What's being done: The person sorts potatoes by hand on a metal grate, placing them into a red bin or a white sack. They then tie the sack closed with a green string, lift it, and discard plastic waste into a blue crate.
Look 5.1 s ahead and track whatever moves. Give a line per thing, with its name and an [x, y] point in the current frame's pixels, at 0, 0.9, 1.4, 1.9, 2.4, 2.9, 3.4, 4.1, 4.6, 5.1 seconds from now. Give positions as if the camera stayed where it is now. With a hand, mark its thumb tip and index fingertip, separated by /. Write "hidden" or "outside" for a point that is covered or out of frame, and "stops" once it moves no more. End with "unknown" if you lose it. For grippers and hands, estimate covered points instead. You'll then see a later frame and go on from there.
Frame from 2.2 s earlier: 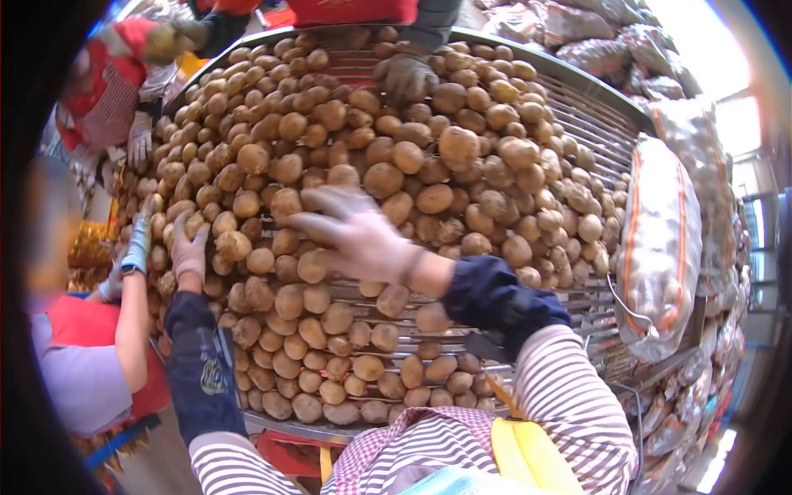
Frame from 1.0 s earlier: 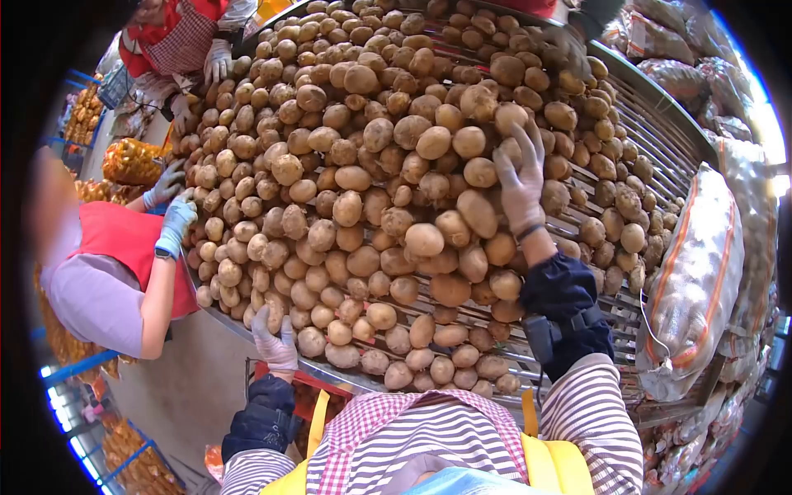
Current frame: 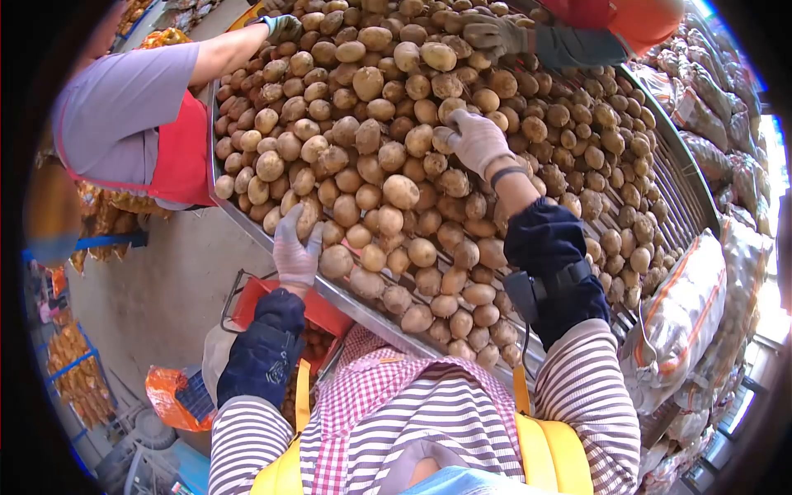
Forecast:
oblong potato: [307, 219] [302, 222] [304, 221] [304, 222] [319, 259] [331, 306] [271, 328] hidden hidden hidden
small dark potatoes: hidden [487, 178] [483, 220] [403, 251] [335, 278] [357, 319] [301, 340] hidden hidden hidden
small round potato: hidden hidden hidden hidden [396, 280] [352, 332] [287, 344] hidden hidden hidden
left hand: [320, 228]/[298, 206] [318, 227]/[295, 206] [319, 227]/[298, 205] [318, 227]/[295, 207] [305, 263]/[315, 248] [305, 300]/[343, 300] [259, 330]/[269, 317] [287, 336]/[257, 324] [476, 373]/[503, 332] [417, 229]/[423, 188]
right hand: [439, 130]/[450, 119] [482, 174]/[485, 168] [514, 208]/[491, 203] [405, 284]/[388, 270] [397, 292]/[403, 261] [358, 267]/[342, 249] [308, 349]/[291, 331] [488, 346]/[501, 322] [490, 349]/[483, 340] [486, 267]/[503, 242]

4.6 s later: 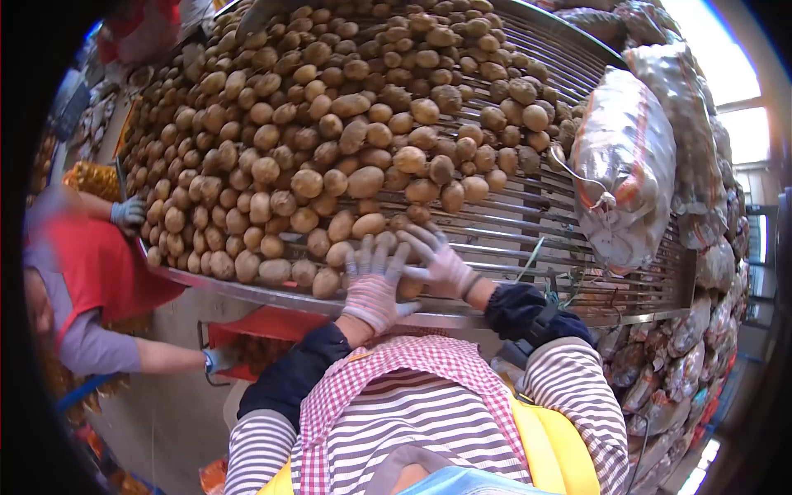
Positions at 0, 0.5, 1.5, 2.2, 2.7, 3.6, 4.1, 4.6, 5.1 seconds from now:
left hand: [414, 306]/[409, 249] [291, 203]/[272, 167] [315, 179]/[301, 144] [275, 189]/[242, 143] [236, 123]/[208, 88] [215, 164]/[200, 145] [308, 265]/[289, 225] [204, 71]/[193, 49] [447, 278]/[458, 242]
right hand: [415, 277]/[393, 267] [343, 195]/[336, 162] [387, 182]/[400, 137] [296, 136]/[273, 136] [240, 88]/[217, 77] [230, 68]/[213, 61] [311, 146]/[295, 115] [534, 124]/[555, 121] [547, 105]/[564, 98]

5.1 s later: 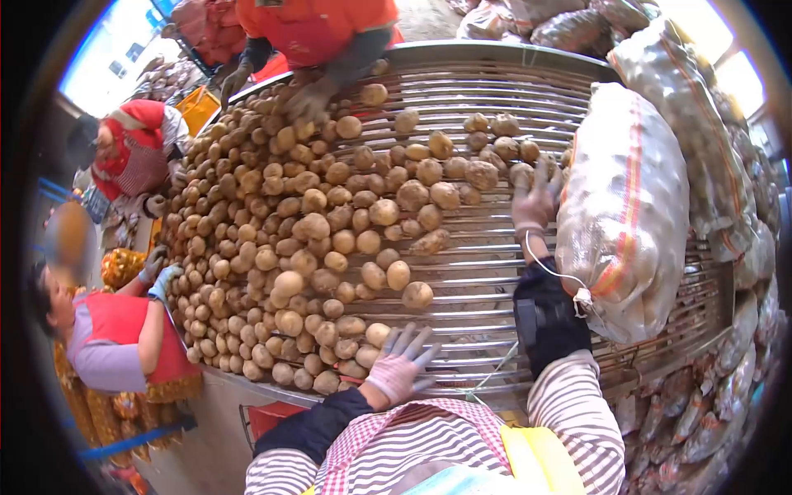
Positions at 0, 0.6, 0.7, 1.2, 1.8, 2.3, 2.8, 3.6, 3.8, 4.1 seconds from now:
white potato sack with orange stripes: [622, 210] [622, 210] [622, 210] [622, 210] [622, 210] [622, 210] [625, 222] [618, 219] [620, 219] [595, 198]
green string bundle: [566, 366] [566, 366] [566, 366] [554, 377] [547, 375] [647, 347] hidden hidden hidden hidden
left hand: [432, 381]/[440, 347] [386, 341]/[385, 320] [392, 343]/[391, 321] unknown
right hand: [520, 172]/[539, 157] [357, 335]/[342, 311] [410, 357]/[403, 336] [558, 367]/[572, 367] [551, 371]/[556, 365] [667, 324]/[673, 324] [592, 345]/[607, 333] [600, 338]/[593, 333] [598, 344]/[589, 344] [544, 329]/[548, 329]

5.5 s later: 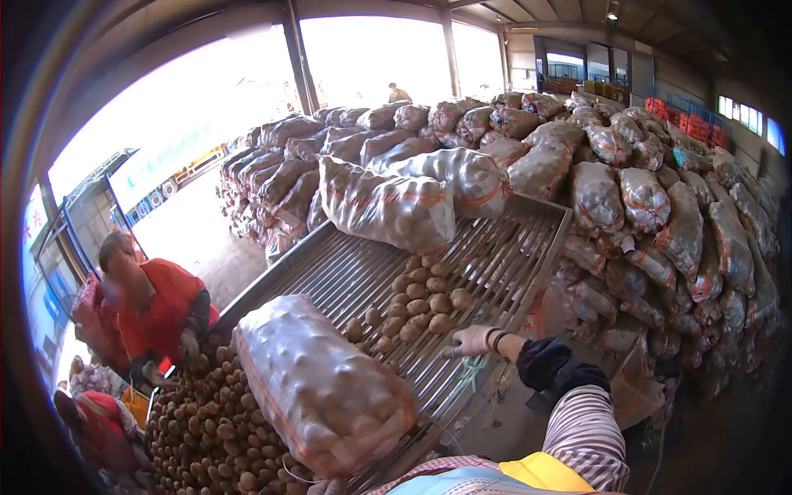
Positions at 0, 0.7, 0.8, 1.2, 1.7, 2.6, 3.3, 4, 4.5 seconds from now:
green string bundle: [473, 368] [320, 302] [279, 326] hidden hidden [220, 317] [225, 319] [219, 318] [223, 335]
left hand: [348, 485]/[344, 481] [290, 466]/[300, 478] [288, 473]/[295, 481] [287, 492]/outside [296, 490]/outside stops
right hand: [441, 358]/[456, 347] [270, 264]/[263, 259] [229, 304]/[231, 296] [217, 336]/[221, 329] [232, 327]/[237, 322] [228, 345]/[235, 340] [237, 339]/[241, 333] [228, 343]/[232, 337] [237, 357]/[239, 351]

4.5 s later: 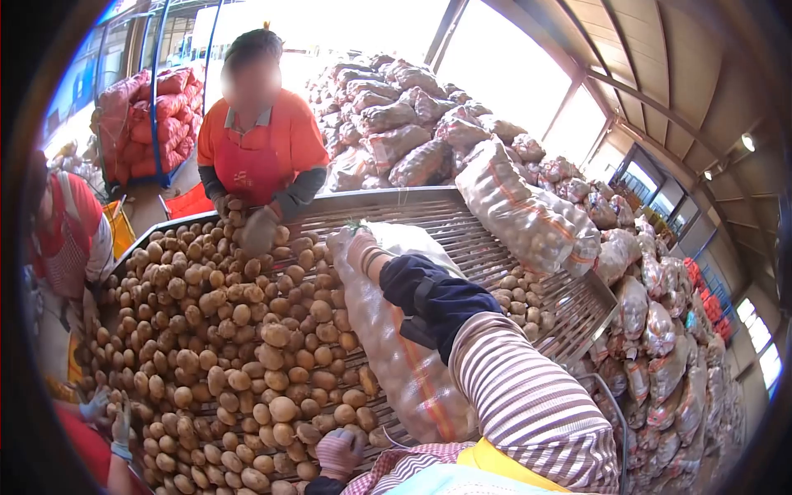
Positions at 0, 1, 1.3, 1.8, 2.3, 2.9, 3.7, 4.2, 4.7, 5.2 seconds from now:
green string bundle: [356, 229] [400, 224] [397, 222] [388, 231] [374, 236] [374, 242] [373, 250] [365, 258] [362, 261] [395, 271]
left hand: [360, 436]/[351, 442] [353, 284]/[356, 268] [351, 283]/[358, 272] [357, 286]/[358, 278] [354, 295]/[355, 288] [352, 306]/[355, 299] [354, 306]/[361, 301] [346, 319]/[354, 310] [353, 331]/[354, 323] [367, 329]/[365, 313]
right hand: [360, 261]/[362, 256] [370, 254]/[373, 255] [368, 259]/[369, 258] [369, 274]/[369, 270] [374, 278]/[373, 274] [389, 300]/[384, 283] [379, 295]/[377, 291] [369, 296]/[373, 295] [370, 303]/[371, 302] [390, 302]/[390, 293]

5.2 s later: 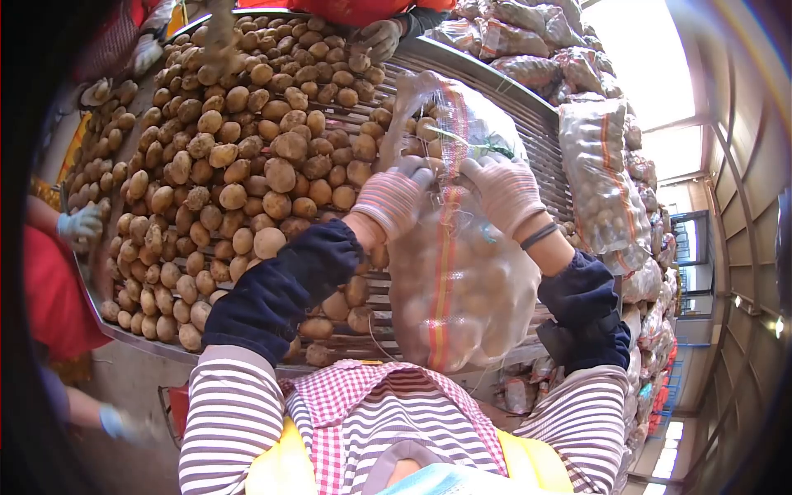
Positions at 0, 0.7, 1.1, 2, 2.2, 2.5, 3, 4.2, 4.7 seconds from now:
white potato sack with orange stripes: [460, 225] [458, 229] [460, 229] [461, 231] [460, 234] [461, 235] [462, 238] [470, 249] [478, 261]
green string bundle: [490, 148] [484, 157] [455, 150] [492, 188] [480, 194] [505, 181] [491, 204] [523, 286] [562, 284]
left hand: [420, 195]/[427, 175] [410, 208]/[414, 193] [414, 210]/[419, 198] [434, 246]/[433, 225] [429, 250]/[425, 243] [434, 252]/[429, 240] [435, 265]/[428, 258] [451, 331]/[434, 317] [461, 335]/[447, 323]
right hand: [465, 179]/[470, 169] [466, 190]/[464, 185] [440, 194]/[441, 194] [472, 218]/[473, 216] [480, 237]/[482, 237] [481, 219]/[480, 216] [481, 243]/[482, 243] [510, 334]/[509, 330] [507, 320]/[509, 313]

